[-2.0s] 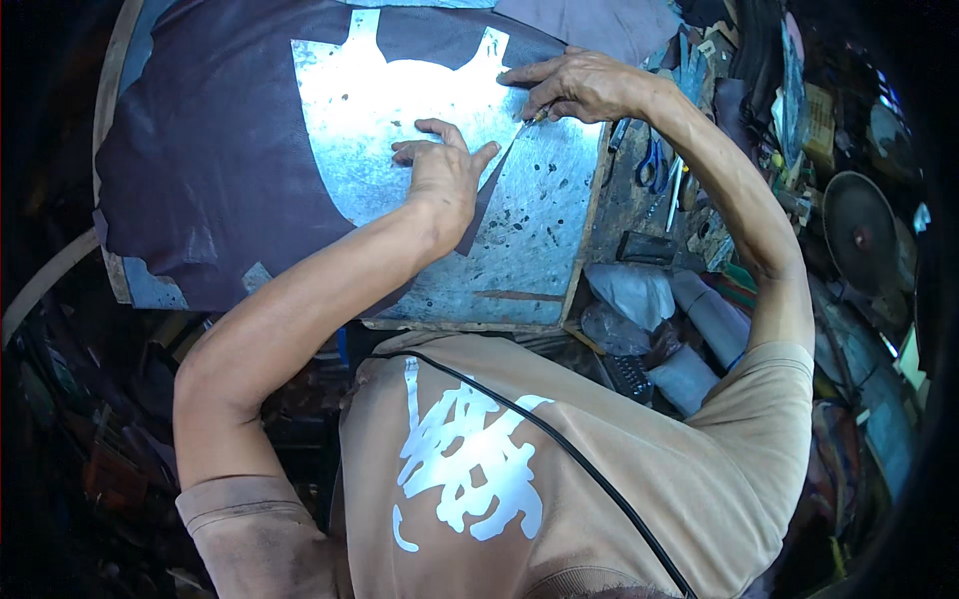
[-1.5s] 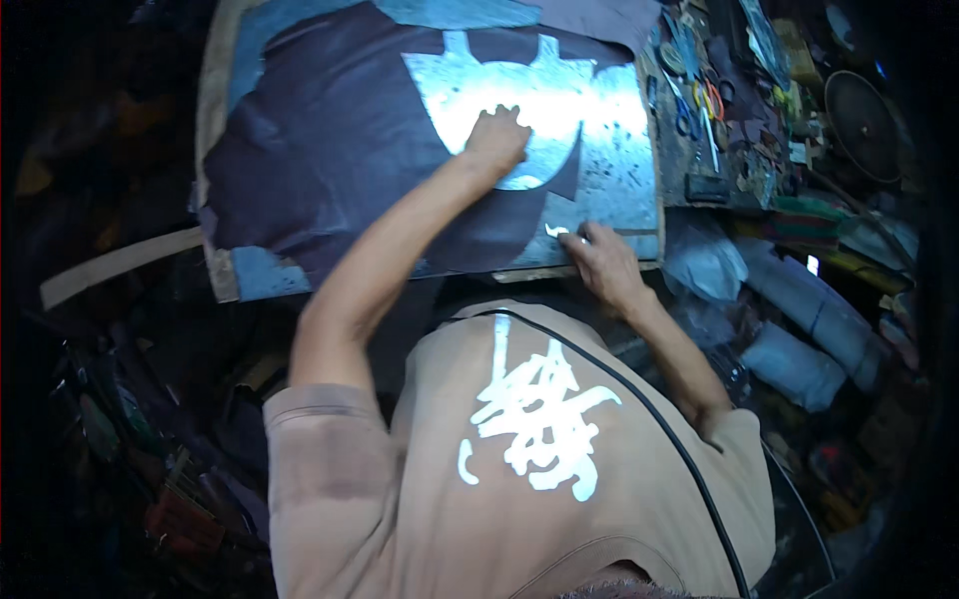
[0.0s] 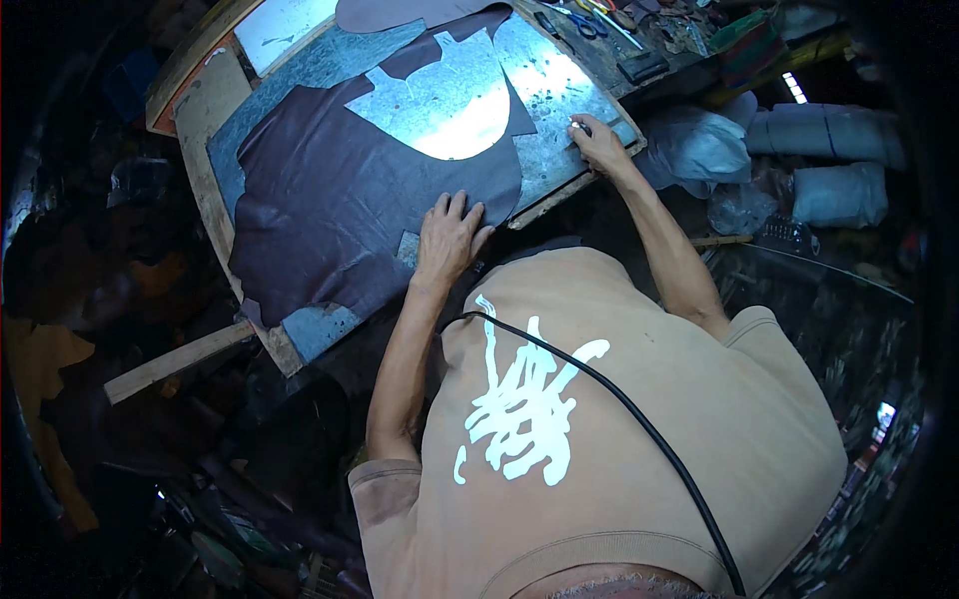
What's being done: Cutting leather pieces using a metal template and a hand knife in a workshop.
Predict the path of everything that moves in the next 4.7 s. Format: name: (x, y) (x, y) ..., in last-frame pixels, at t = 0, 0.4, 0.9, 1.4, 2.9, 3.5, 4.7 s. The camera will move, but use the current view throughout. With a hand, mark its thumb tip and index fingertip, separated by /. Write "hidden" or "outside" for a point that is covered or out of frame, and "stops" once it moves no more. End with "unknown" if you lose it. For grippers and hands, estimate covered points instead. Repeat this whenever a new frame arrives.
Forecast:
hand knife with brass collar: (583, 129) (581, 126) (586, 124) (605, 147) (369, 99) (388, 88) (371, 78)
large dark purple leather hide: (342, 202) (334, 201) (317, 197) (312, 209) (299, 155) stops
left hand: (488, 229)/(479, 206) (477, 219)/(473, 209) (285, 202)/(286, 201) (301, 276)/(297, 281) (411, 121)/(367, 112) (411, 124)/(377, 108) (407, 119)/(384, 90)
right hand: (569, 127)/(571, 118) (568, 126)/(569, 117) (570, 124)/(571, 116) (588, 125)/(585, 123) (370, 97)/(358, 99) (389, 86)/(380, 89) (371, 67)/(368, 74)

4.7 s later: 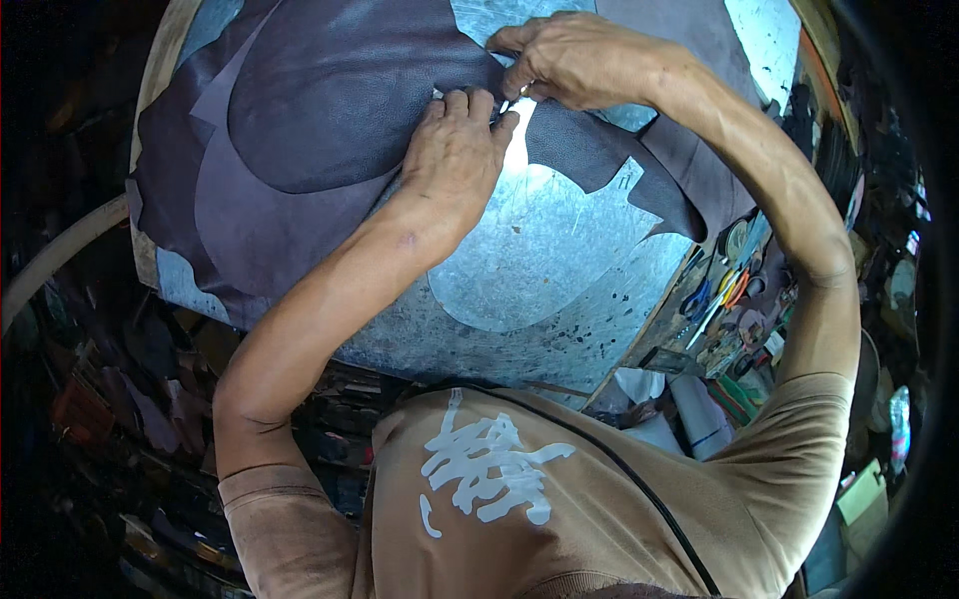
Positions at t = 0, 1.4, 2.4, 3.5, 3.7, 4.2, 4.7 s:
hand knife with brass collar: (517, 93) (555, 134) (526, 145) (549, 185) (545, 190) (561, 166) (566, 159)
left hand: (477, 174)/(507, 110) (471, 178)/(512, 109) (483, 179)/(518, 119) (481, 185)/(499, 156) (492, 192)/(512, 158) (495, 183)/(523, 160) (485, 188)/(521, 159)
right hand: (539, 85)/(523, 80) (549, 139)/(566, 117) (528, 150)/(544, 128) (541, 190)/(547, 168) (538, 191)/(546, 169) (567, 173)/(560, 150) (575, 169)/(560, 148)

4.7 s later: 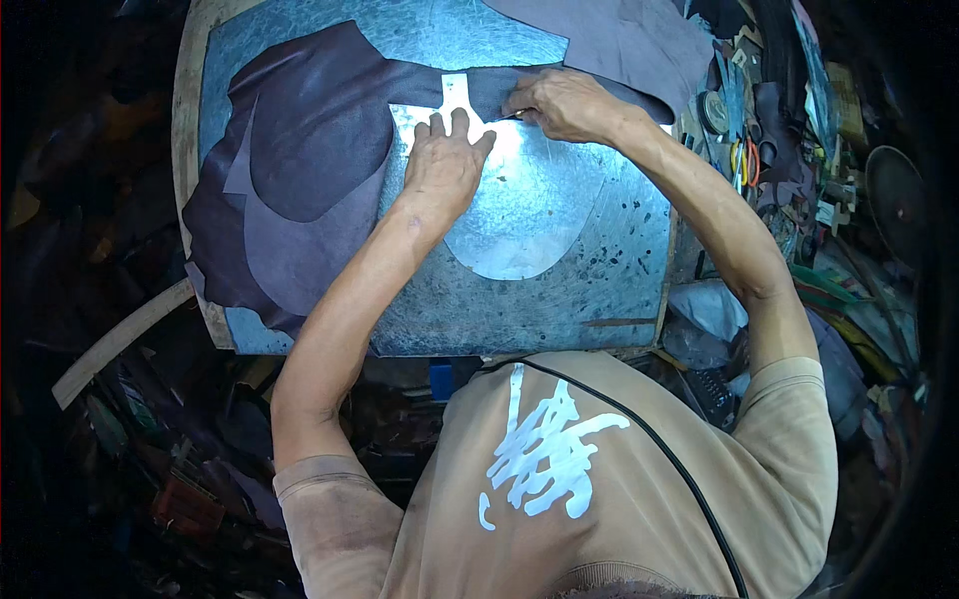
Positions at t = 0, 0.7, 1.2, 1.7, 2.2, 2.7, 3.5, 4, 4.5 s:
hand knife with brass collar: (520, 112) (554, 124) (563, 129) (559, 111) (568, 87) (564, 88) (572, 49) (594, 86) (582, 85)
left hand: (469, 165)/(486, 130) (494, 174)/(514, 140) (498, 165)/(528, 130) (497, 166)/(535, 126) (513, 168)/(537, 132) (538, 162)/(559, 115) (535, 161)/(558, 115) (536, 161)/(555, 88) (535, 159)/(559, 85)
right hand: (529, 116)/(511, 107) (557, 128)/(544, 112) (573, 134)/(558, 121) (577, 111)/(558, 107) (581, 85)/(567, 89) (578, 85)/(566, 90) (582, 52)/(578, 51) (597, 91)/(586, 78) (592, 94)/(578, 78)

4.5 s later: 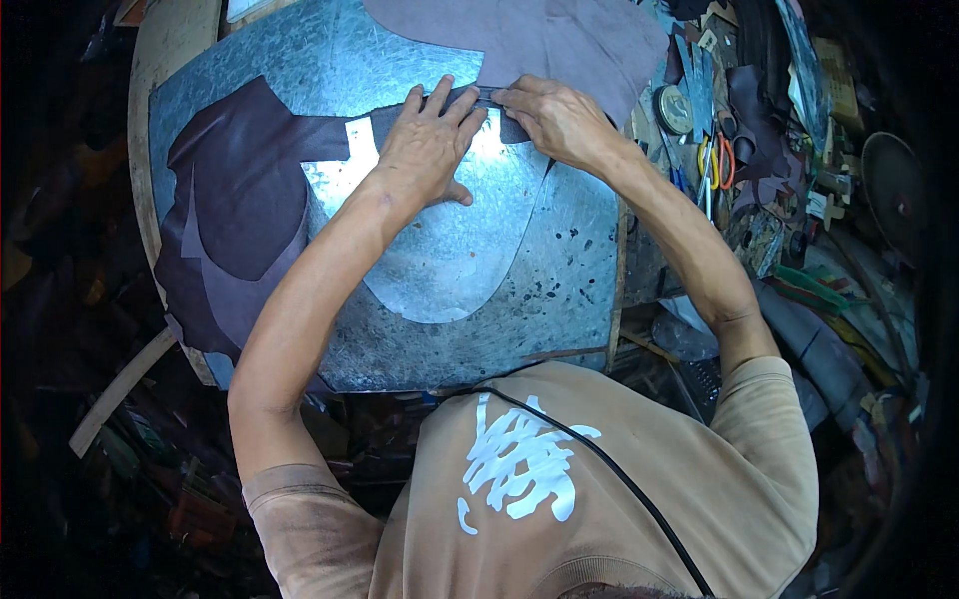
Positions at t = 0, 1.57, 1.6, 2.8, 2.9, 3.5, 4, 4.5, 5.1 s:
hand knife with brass collar: (506, 103) (512, 130) (513, 131) (565, 138) (571, 136) (592, 154) (560, 169) (549, 206) (559, 351)
left hand: (462, 194)/(481, 108) (467, 196)/(491, 119) (467, 195)/(491, 118) (462, 193)/(487, 120) (459, 194)/(486, 121) (466, 184)/(516, 142) (490, 203)/(531, 162) unknown
right hand: (518, 112)/(502, 96) (513, 135)/(517, 121) (508, 137)/(516, 125) (567, 137)/(556, 124) (579, 138)/(567, 126) (579, 163)/(581, 143) (557, 169)/(568, 151) (541, 204)/(551, 189) (593, 336)/(585, 297)

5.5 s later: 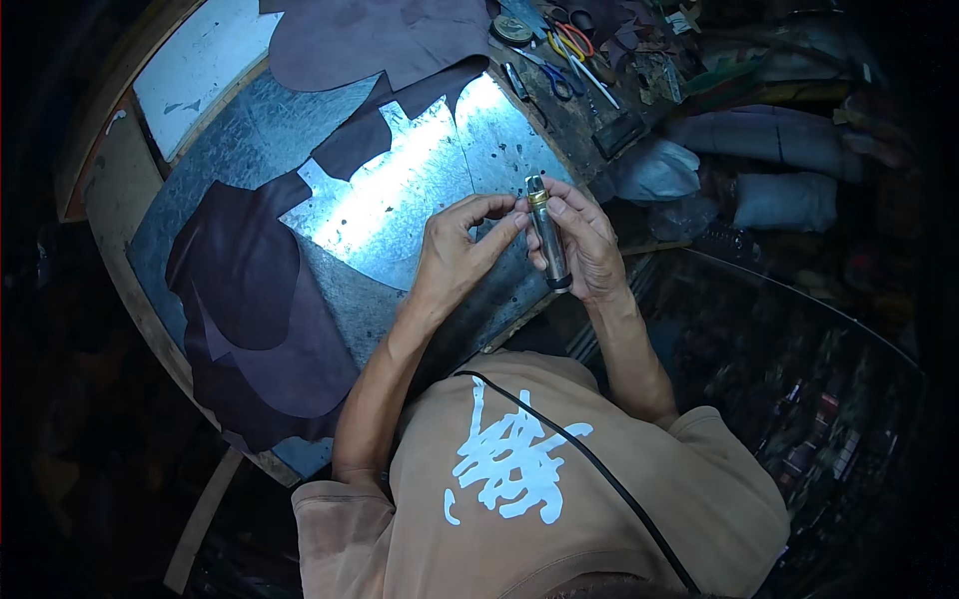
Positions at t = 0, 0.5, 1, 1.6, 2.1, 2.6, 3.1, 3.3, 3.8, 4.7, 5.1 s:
shiny metal template with two tabs: (390, 198) (390, 198) (390, 198) (349, 111) (192, 157) (263, 201) (265, 210) (265, 210) (265, 210) (181, 231) (215, 279)
hand knife with brass collar: (547, 234) (545, 241) (501, 255) (483, 256) (489, 257) (545, 272) outside outside (285, 116) (534, 173) (372, 79)
large dark purple leather hide: (255, 311) (255, 311) (255, 311) (255, 311) (255, 311) (255, 311) (255, 311) (255, 311) (255, 311) (255, 311) (280, 347)
rounded leather piece with two tabs: hidden hidden hidden (403, 204) (397, 209) (447, 289) (246, 34) (146, 24) (190, 74) stops
left hand: (521, 219)/(519, 203) (520, 238)/(509, 214) (465, 277)/(443, 216) (323, 201)/(324, 159) (233, 212)/(243, 174) (319, 248)/(318, 218) (339, 244)/(323, 212) (342, 245)/(321, 213) (347, 250)/(325, 220) (207, 301)/(194, 286) (235, 334)/(238, 322)
right hand: (560, 199)/(536, 180) (552, 206)/(530, 191) (492, 214)/(489, 217) (457, 229)/(462, 233) (467, 231)/(469, 232) (519, 237)/(514, 223) outside unknown

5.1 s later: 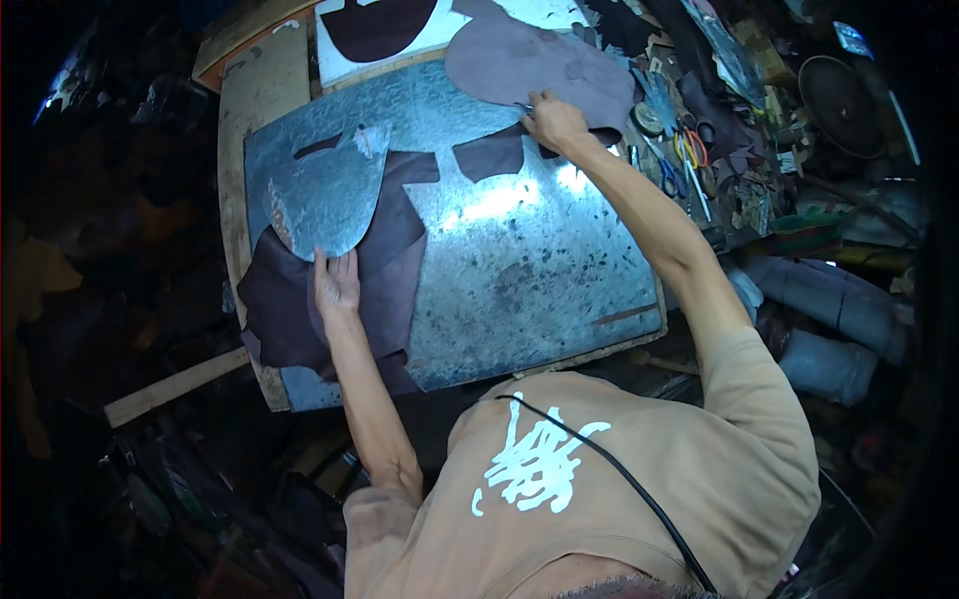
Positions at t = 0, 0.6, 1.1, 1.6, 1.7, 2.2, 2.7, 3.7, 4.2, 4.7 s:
shiny metal template with two tabs: (327, 195) (332, 189) (332, 189) (332, 189) (332, 189) (332, 189) (332, 189) (337, 191) (353, 110) (533, 186)
hand knife with brass collar: (532, 111) (542, 18) (667, 14) (707, 60) (718, 124) (652, 250) (649, 197) (629, 257) (717, 239) (646, 280)
large dark purple leather hide: (345, 285) (388, 246) (432, 183) (428, 182) (456, 155) (430, 223) (429, 217) (421, 251) (468, 246) (468, 246)
left hand: (317, 249)/(321, 243) (494, 184)/(472, 159) (493, 165)/(479, 155) (426, 156)/(416, 145) (327, 227)/(322, 215) (326, 354)/(310, 343) (346, 317)/(324, 317) (303, 214)/(301, 219) (251, 59)/(259, 42) (601, 126)/(609, 112)
right hand: (527, 117)/(536, 101) (533, 22)/(542, 19) outside (705, 23)/(702, 21) (718, 81)/(708, 80) (638, 247)/(641, 241) (627, 184)/(640, 181) (614, 258)/(619, 248) (694, 211)/(719, 183) (633, 248)/(631, 248)

